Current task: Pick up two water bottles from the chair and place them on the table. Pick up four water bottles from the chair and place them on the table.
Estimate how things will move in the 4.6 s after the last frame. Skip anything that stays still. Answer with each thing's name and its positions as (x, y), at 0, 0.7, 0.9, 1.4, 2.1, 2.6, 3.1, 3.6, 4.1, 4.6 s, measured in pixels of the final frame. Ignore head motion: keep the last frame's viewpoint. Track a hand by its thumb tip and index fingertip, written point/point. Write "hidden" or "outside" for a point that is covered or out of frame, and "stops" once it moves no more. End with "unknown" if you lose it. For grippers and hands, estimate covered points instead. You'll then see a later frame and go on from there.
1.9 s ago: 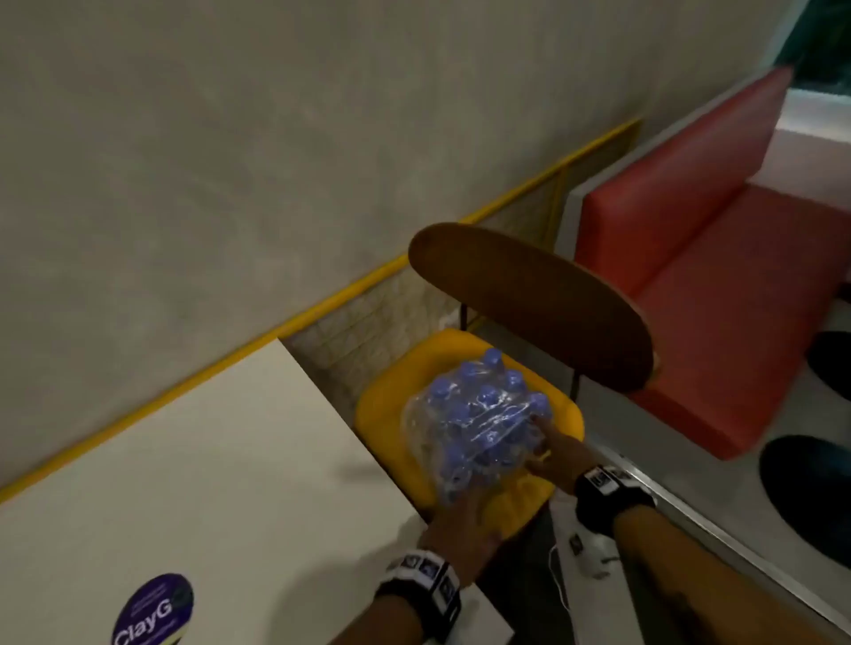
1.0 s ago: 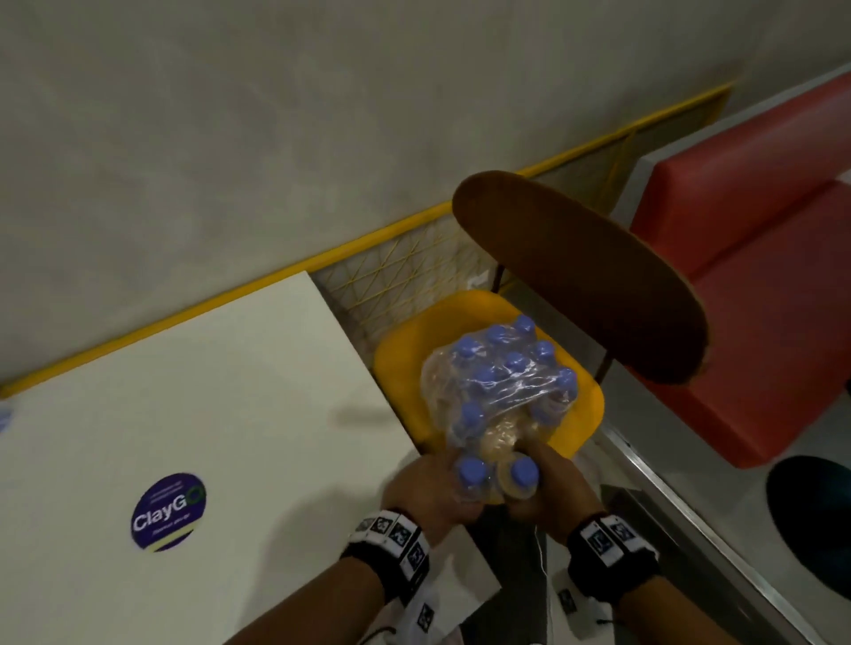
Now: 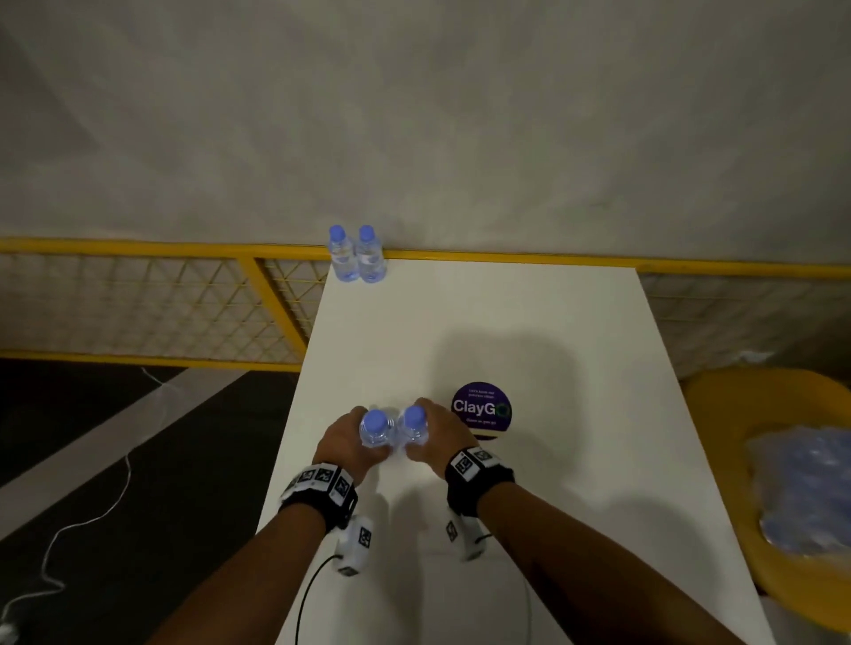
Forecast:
small clear water bottle with blue cap: hidden hidden hidden hidden outside outside (836, 565) (481, 508) (361, 483) (373, 465)
small clear water bottle with blue cap: outside outside outside outside outside outside outside (715, 564) (418, 489) (406, 473)
left hand: (395, 449)/(378, 431) (400, 455)/(349, 399) (443, 477)/(416, 453) outside outside/(823, 509) outside/(829, 522) outside/(837, 582) (504, 539)/(490, 502) (390, 500)/(372, 493) (390, 482)/(379, 475)
right hand: (405, 450)/(413, 423) (410, 461)/(439, 395) (491, 486)/(504, 445) outside outside outside outside (674, 585)/(684, 541) (403, 518)/(412, 484) (390, 488)/(406, 482)

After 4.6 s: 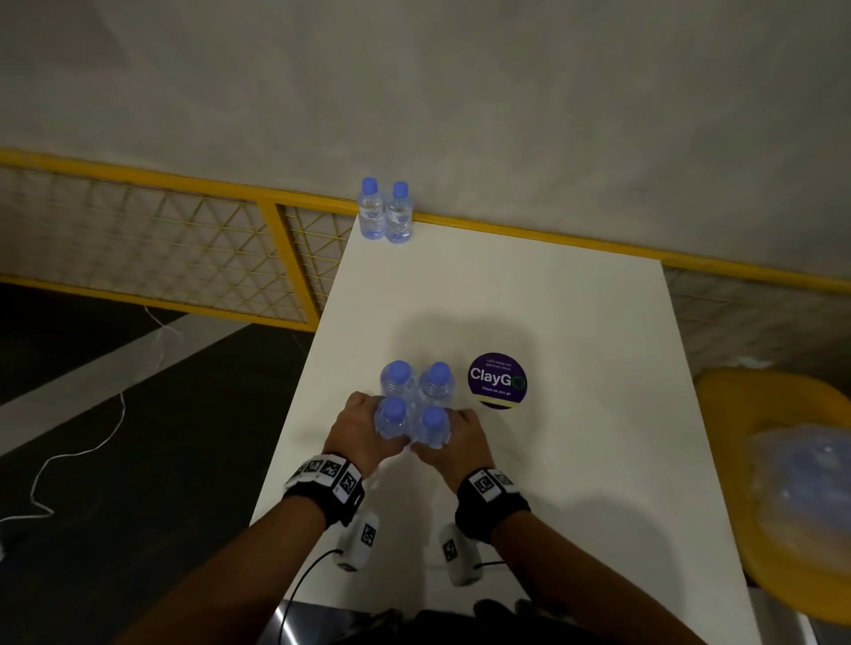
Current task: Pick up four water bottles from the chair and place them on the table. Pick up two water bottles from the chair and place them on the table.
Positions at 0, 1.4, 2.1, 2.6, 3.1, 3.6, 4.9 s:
small clear water bottle with blue cap: hidden hidden outside (729, 514) (504, 395) (482, 392) (494, 404)
small clear water bottle with blue cap: hidden hidden outside (796, 577) (516, 464) (477, 434) (477, 439)
left hand: (409, 435)/(397, 428) outside/(850, 557) outside (744, 546)/(725, 494) (498, 410)/(502, 381) (480, 400)/(480, 377) (826, 602)/(815, 581)
right hand: (407, 441)/(424, 438) outside outside (778, 597)/(804, 565) (505, 489)/(517, 458) (468, 458)/(476, 427) outside

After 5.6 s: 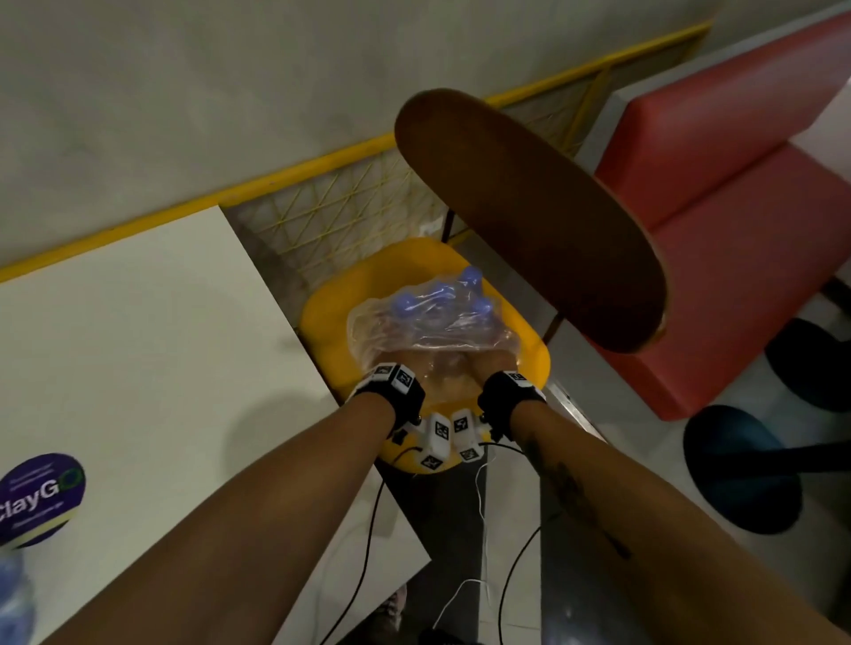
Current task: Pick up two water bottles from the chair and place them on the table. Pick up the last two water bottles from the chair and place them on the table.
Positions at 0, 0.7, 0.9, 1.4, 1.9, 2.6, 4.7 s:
small clear water bottle with blue cap: (404, 317) (451, 381) (445, 415) (171, 502) outside outside hidden
small clear water bottle with blue cap: (481, 319) (486, 382) (489, 428) (216, 584) outside outside hidden
left hand: (416, 403)/(421, 334) (464, 396)/(452, 365) (458, 447)/(443, 397) (168, 551)/(151, 486) outside outside (461, 327)/(435, 332)
right hand: (462, 345)/(467, 345) (473, 408)/(480, 373) (475, 451)/(487, 422) (229, 602)/(257, 556) outside outside (480, 346)/(481, 343)

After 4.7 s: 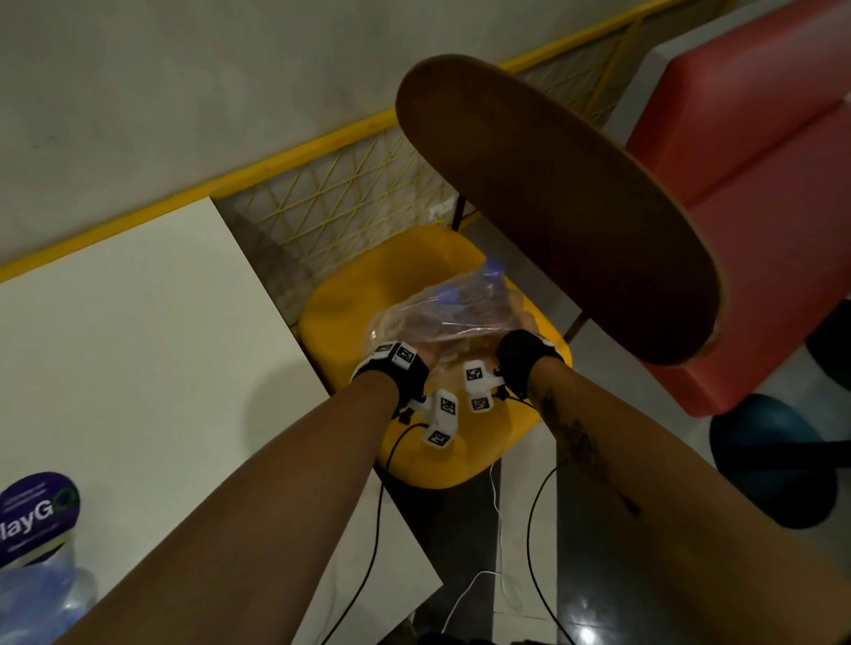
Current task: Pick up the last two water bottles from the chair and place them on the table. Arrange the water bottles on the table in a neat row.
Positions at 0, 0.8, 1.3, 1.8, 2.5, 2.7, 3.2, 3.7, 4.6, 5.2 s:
small clear water bottle with blue cap: (448, 303) (447, 370) (422, 507) (119, 552) (5, 602) (12, 590) (24, 575) stops
small clear water bottle with blue cap: (492, 285) (484, 368) (486, 493) (224, 622) (50, 641) (49, 634) (54, 623) (42, 630) stops
left hand: (473, 333)/(445, 335) (475, 392)/(466, 399) (447, 523)/(435, 495) (133, 609)/(124, 535) outside outside outside/(0, 573) outside outside outside
right hand: (495, 351)/(495, 346) (463, 376)/(492, 391) (469, 492)/(477, 475) outside/(229, 609) outside/(57, 631) outside/(55, 602) outside/(42, 605) outside outside outside

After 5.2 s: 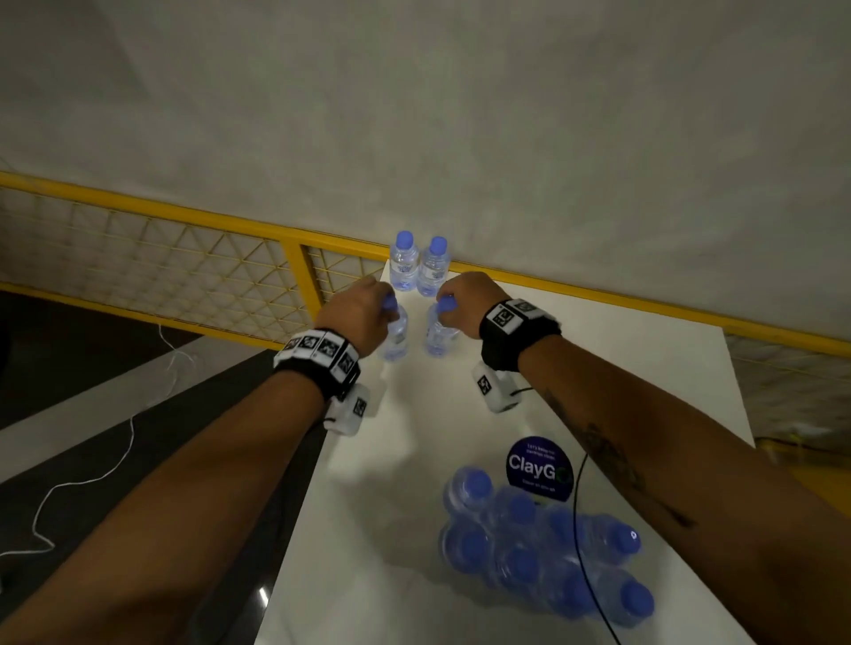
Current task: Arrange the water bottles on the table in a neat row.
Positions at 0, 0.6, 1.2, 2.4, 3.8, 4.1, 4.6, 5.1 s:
small clear water bottle with blue cap: (441, 327) (429, 298) (427, 297) stops
small clear water bottle with blue cap: (469, 492) (469, 492) (469, 492) (472, 475) (467, 263) stops
small clear water bottle with blue cap: (395, 330) (398, 294) (400, 289) (393, 283) stops
small clear water bottle with blue cap: (467, 547) (467, 547) (467, 547) (463, 548) (465, 301) (462, 302) (476, 311) (476, 311)
left hand: (390, 314)/(387, 305) (396, 274)/(399, 267) (401, 281)/(394, 248) (462, 488)/(472, 462) (457, 256)/(467, 253) (458, 260)/(466, 257) (494, 284)/(496, 284) (528, 511)/(540, 497)
right hand: (441, 320)/(445, 314) (428, 281)/(436, 272) (422, 289)/(432, 272) (473, 544)/(472, 540) (466, 286)/(469, 282) (464, 289)/(465, 283) (493, 322)/(500, 315) (535, 560)/(543, 555)

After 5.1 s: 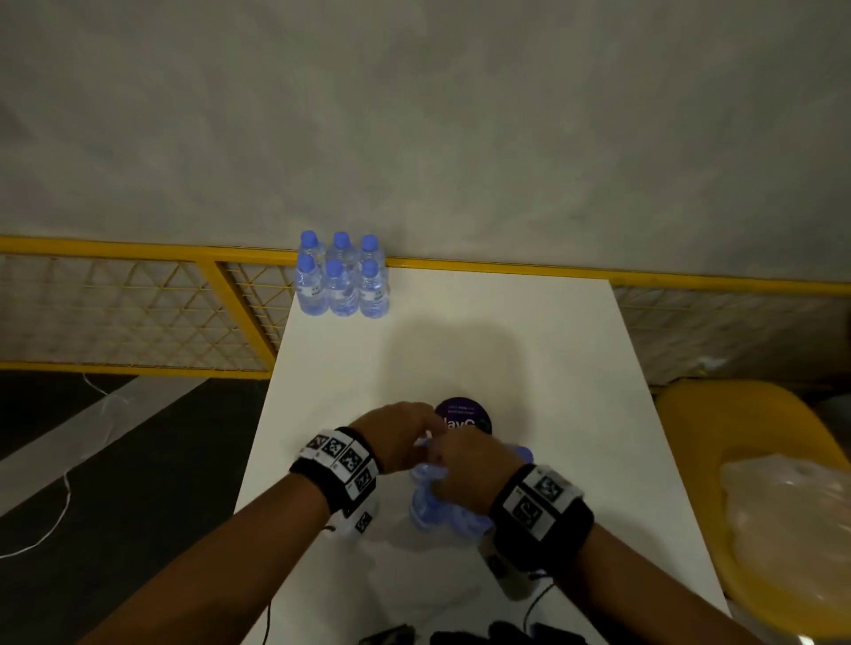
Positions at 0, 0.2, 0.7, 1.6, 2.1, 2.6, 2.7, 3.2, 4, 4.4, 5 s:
small clear water bottle with blue cap: (431, 457) (433, 458) (434, 430) (405, 260) (400, 260) (402, 251) (402, 251) (400, 255) (400, 255) (400, 255) hidden
small clear water bottle with blue cap: (428, 497) (425, 504) (425, 487) (405, 292) (400, 288) (403, 283) (406, 292) (406, 292) (406, 292) hidden hidden
small clear water bottle with blue cap: (469, 461) (469, 461) (469, 461) (469, 461) (469, 461) (469, 461) (469, 461) (469, 461) (469, 417) (446, 286) (430, 262)
small clear water bottle with blue cap: (468, 519) (468, 519) (468, 519) (468, 519) (468, 519) (468, 519) (468, 519) (468, 519) (471, 481) (453, 336) (428, 301)
left hand: (433, 450)/(444, 437) (429, 464)/(443, 452) (426, 438)/(432, 420) (402, 254)/(406, 246) (389, 253)/(400, 251) (408, 248)/(409, 227) (420, 260)/(422, 246) (473, 419)/(488, 419) (465, 411)/(466, 392) (448, 272)/(444, 266) (427, 259)/(427, 254)
right hand: (434, 483)/(442, 479) (427, 501)/(427, 497) (428, 479)/(427, 469) (407, 282)/(409, 279) (399, 275)/(397, 270) (404, 288)/(408, 262) (414, 294)/(417, 278) (484, 459)/(484, 460) (475, 478)/(471, 462) (457, 328)/(463, 321) (429, 279)/(427, 263)

